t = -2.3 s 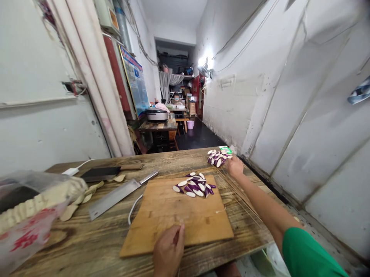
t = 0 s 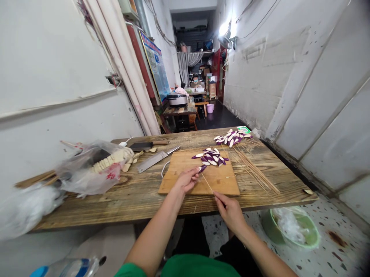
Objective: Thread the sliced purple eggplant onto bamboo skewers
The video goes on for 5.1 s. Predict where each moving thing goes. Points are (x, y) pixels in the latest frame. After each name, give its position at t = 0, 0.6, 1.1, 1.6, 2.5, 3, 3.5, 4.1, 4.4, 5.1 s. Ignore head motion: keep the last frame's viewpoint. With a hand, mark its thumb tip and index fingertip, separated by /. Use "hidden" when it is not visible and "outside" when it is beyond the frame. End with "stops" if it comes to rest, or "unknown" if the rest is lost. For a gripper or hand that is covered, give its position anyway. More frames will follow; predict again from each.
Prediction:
bamboo skewer: (216, 197) (222, 208) (221, 204) (228, 191) (218, 201) stops
purple eggplant slice: hidden (204, 172) (214, 175) (223, 181) (212, 192) (213, 199) stops
purple eggplant slice: hidden hidden hidden (206, 163) (201, 172) (199, 167) (199, 166) (198, 166) (200, 166) (203, 166)
right hand: (217, 199)/(211, 193) (216, 199)/(210, 194) (217, 190)/(212, 191) (226, 188)/(221, 186) (217, 198)/(211, 197) (218, 205)/(212, 203) (218, 204)/(212, 203) (218, 205)/(212, 203) (218, 205)/(212, 203) (219, 203)/(212, 200)

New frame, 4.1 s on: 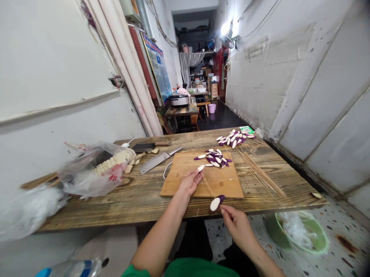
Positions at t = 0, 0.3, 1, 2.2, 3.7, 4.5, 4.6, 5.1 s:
bamboo skewer: (221, 208) (221, 208) (222, 207) (232, 191) (224, 204) (223, 207) (223, 208) (225, 200)
purple eggplant slice: (217, 202) (217, 203) (217, 201) (229, 183) (220, 197) (219, 202) (218, 202) (220, 193)
purple eggplant slice: (201, 168) (203, 168) (205, 167) (228, 174) (218, 187) (216, 192) (216, 192) (219, 183)
purple eggplant slice: hidden hidden hidden (207, 161) (206, 165) (206, 167) (207, 168) (218, 178)
left hand: (198, 171)/(198, 169) (199, 172)/(200, 170) (205, 172)/(204, 171) (213, 164)/(212, 165) (203, 167)/(203, 166) (202, 170)/(202, 168) (203, 170)/(202, 169) (217, 179)/(216, 180)
right hand: (222, 208)/(215, 206) (222, 209)/(215, 207) (222, 207)/(215, 203) (232, 189)/(227, 186) (226, 205)/(219, 201) (224, 208)/(217, 204) (224, 208)/(217, 204) (225, 200)/(219, 196)

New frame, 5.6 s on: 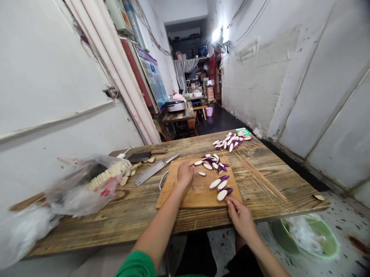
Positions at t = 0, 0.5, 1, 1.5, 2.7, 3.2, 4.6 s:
bamboo skewer: (228, 201) (226, 202) (224, 217) (223, 220) (225, 223) (227, 224) (239, 207)
purple eggplant slice: (224, 194) (222, 196) (220, 211) (218, 214) (220, 216) (222, 218) (235, 200)
purple eggplant slice: (223, 185) (221, 186) (217, 199) (215, 202) (217, 204) (219, 204) (234, 189)
purple eggplant slice: (218, 182) (216, 183) (212, 196) (210, 198) (211, 201) (213, 202) (229, 186)
purple eggplant slice: (197, 163) (196, 166) (199, 174) (201, 174) (201, 174) (204, 176) (230, 179)
left hand: (193, 166)/(192, 162) (200, 167)/(198, 165) (197, 178)/(198, 174) (198, 179)/(199, 175) (198, 178)/(199, 176) (201, 180)/(201, 178) (206, 169)/(209, 165)
right hand: (228, 201)/(223, 198) (227, 203)/(222, 200) (225, 220)/(219, 216) (223, 221)/(218, 218) (226, 224)/(219, 221) (228, 225)/(221, 221) (240, 209)/(234, 204)

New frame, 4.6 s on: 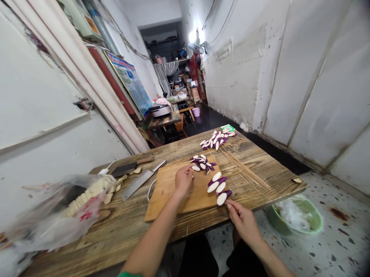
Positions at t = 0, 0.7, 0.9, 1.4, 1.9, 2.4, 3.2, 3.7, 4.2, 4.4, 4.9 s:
bamboo skewer: (227, 204) (237, 177) (230, 149) (200, 178) (200, 197) (201, 206) (205, 211) (205, 210) (206, 215) (206, 210) (205, 213)
purple eggplant slice: (223, 198) (234, 172) (226, 146) (193, 172) (195, 191) (194, 202) (197, 207) (198, 206) (198, 211) (199, 206) (198, 209)
purple eggplant slice: (221, 187) (230, 164) (223, 142) (191, 166) (195, 180) (194, 189) (197, 193) (198, 193) (198, 197) (199, 194) (194, 189)
purple eggplant slice: (216, 185) (225, 163) (219, 142) (186, 165) (189, 177) (191, 185) (195, 189) (194, 189) (189, 187) (190, 185) (188, 187)
purple eggplant slice: (216, 178) (224, 156) (219, 137) (185, 159) (189, 171) (188, 180) (192, 182) (188, 178) (188, 181) (190, 177) (188, 179)
left hand: (194, 171)/(196, 166) (195, 172)/(197, 170) (195, 172)/(199, 168) (191, 170)/(196, 169) (191, 183)/(197, 182) (191, 183)/(193, 181) (192, 185)/(195, 183) (192, 185)/(195, 183) (192, 186)/(193, 185) (195, 190)/(198, 189) (197, 191)/(198, 190)
right hand: (228, 206)/(222, 202) (239, 180)/(235, 179) (231, 149)/(231, 153) (199, 178)/(197, 180) (200, 197)/(198, 200) (201, 207)/(199, 211) (204, 212)/(200, 213) (206, 212)/(202, 210) (206, 217)/(202, 214) (206, 215)/(203, 212) (206, 216)/(202, 215)

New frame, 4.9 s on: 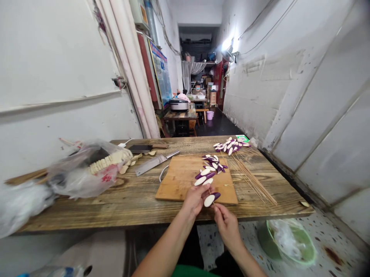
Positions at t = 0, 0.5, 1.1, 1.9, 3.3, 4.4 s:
bamboo skewer: (214, 205) (217, 201) (231, 159) (234, 156) hidden hidden
purple eggplant slice: (211, 199) (214, 194) (227, 154) (231, 151) stops
purple eggplant slice: (208, 182) (211, 178) (227, 149) hidden hidden hidden
purple eggplant slice: (203, 179) (206, 176) (222, 148) hidden hidden hidden
purple eggplant slice: (204, 172) (208, 169) (224, 143) hidden hidden hidden
bamboo skewer: hidden hidden hidden (254, 178) (220, 208) (218, 214)
left hand: (212, 184)/(211, 184) (221, 196)/(217, 193) (198, 181)/(197, 180) (204, 171)/(207, 167) (200, 172)/(202, 171) (204, 174)/(203, 174)
right hand: (216, 208)/(210, 207) (218, 203)/(212, 200) (232, 162)/(231, 166) (253, 176)/(255, 179) (217, 205)/(211, 198) (215, 203)/(209, 198)

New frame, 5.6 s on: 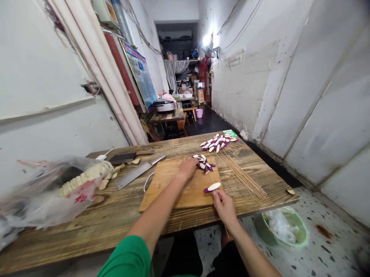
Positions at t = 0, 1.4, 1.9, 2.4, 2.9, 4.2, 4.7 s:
bamboo skewer: (220, 208) (209, 219) (209, 219) (207, 216) (215, 202) (203, 222) (208, 222)
purple eggplant slice: (213, 187) (200, 202) (200, 202) (199, 199) (209, 188) (196, 207) (200, 207)
purple eggplant slice: (196, 159) (188, 176) (188, 177) (191, 178) (205, 182) (190, 202) (194, 202)
left hand: (198, 166)/(201, 167) (185, 177)/(187, 176) (187, 177)/(188, 177) (191, 178)/(190, 181) (189, 169)/(190, 166) (185, 176)/(188, 175) (188, 180)/(190, 177)
right hand: (214, 192)/(209, 195) (202, 207)/(198, 211) (203, 207)/(198, 209) (202, 204)/(197, 207) (210, 194)/(206, 195) (199, 213)/(193, 215) (203, 213)/(198, 213)

